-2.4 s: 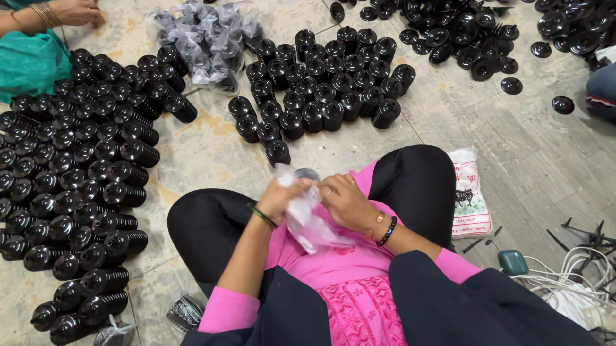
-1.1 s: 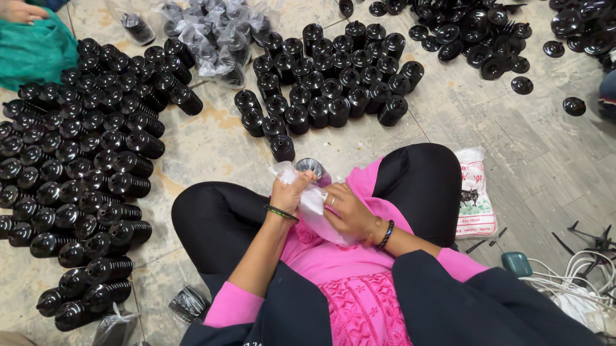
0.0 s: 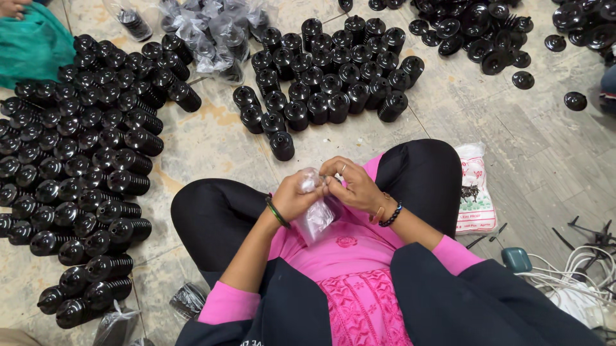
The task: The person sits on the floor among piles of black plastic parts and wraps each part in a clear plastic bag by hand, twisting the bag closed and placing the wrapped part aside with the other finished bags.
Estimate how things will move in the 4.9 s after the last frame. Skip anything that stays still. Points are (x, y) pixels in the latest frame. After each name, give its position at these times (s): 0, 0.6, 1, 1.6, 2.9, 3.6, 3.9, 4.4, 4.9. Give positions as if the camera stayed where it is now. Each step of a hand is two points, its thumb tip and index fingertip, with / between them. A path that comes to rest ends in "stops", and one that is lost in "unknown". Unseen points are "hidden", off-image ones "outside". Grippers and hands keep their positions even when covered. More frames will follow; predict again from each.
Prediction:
stack of black plastic discs: (322, 186) (320, 175) (320, 193) (320, 177) (311, 154) (311, 154) (311, 154) (311, 154) (313, 162)
bunch of clear plastic bags: (314, 210) (308, 200) (306, 211) (313, 204) (280, 187) (307, 193) (311, 195) (308, 245) (314, 189)
left hand: (324, 190)/(321, 188) (313, 181)/(310, 180) (318, 191)/(312, 190) (310, 177)/(309, 179) (258, 152)/(271, 151) (301, 161)/(301, 161) (307, 164)/(308, 178) (298, 220)/(299, 225) (304, 160)/(297, 166)
right hand: (329, 180)/(328, 178) (324, 186)/(324, 178) (325, 194)/(324, 192) (323, 186)/(321, 177) (305, 148)/(309, 129) (320, 153)/(320, 159) (326, 152)/(323, 160) (344, 213)/(340, 216) (318, 145)/(323, 151)

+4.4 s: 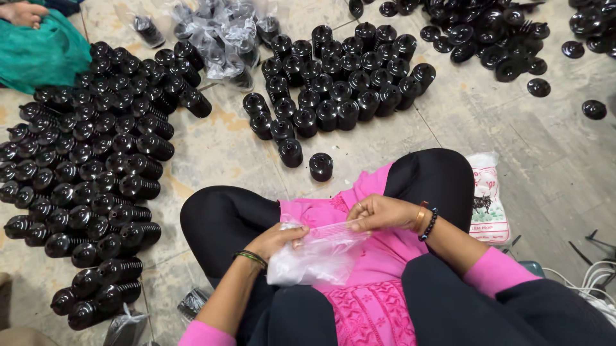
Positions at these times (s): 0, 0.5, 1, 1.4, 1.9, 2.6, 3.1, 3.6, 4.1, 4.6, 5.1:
stack of black plastic discs: (321, 166) (322, 169) (313, 185) (328, 163) (343, 197) (337, 194) (353, 237) (344, 203) (323, 190) (332, 182) (332, 179)
bunch of clear plastic bags: (316, 253) (322, 195) (320, 210) (304, 208) (320, 230) (318, 220) (303, 212) (316, 222) (302, 218) (317, 208) (317, 218)
left hand: (306, 227)/(306, 232) (313, 166)/(305, 171) (305, 148)/(313, 151) (312, 179)/(308, 182) (336, 195)/(336, 195) (325, 185)/(322, 187) (333, 199)/(327, 194) (324, 183)/(325, 185) (310, 178)/(311, 181) (329, 192)/(328, 185) (317, 196)/(323, 188)
right hand: (352, 221)/(348, 224) (326, 150)/(331, 157) (328, 151)/(330, 157) (356, 176)/(362, 177) (341, 186)/(340, 183) (336, 197)/(335, 190) (344, 197)/(341, 197) (338, 196)/(337, 182) (337, 191)/(340, 188) (340, 184)/(337, 179) (331, 192)/(328, 187)

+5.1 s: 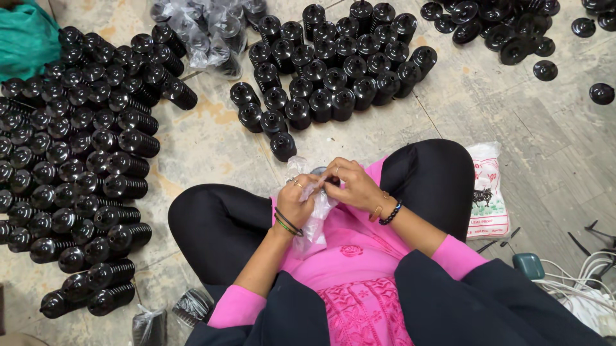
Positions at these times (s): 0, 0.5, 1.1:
bunch of clear plastic bags: (312, 213) (308, 216) (323, 202)
left hand: (312, 191)/(317, 183) (322, 183)/(317, 182) (322, 171)/(321, 171)
right hand: (327, 186)/(323, 181) (329, 191)/(328, 186) (336, 180)/(331, 170)

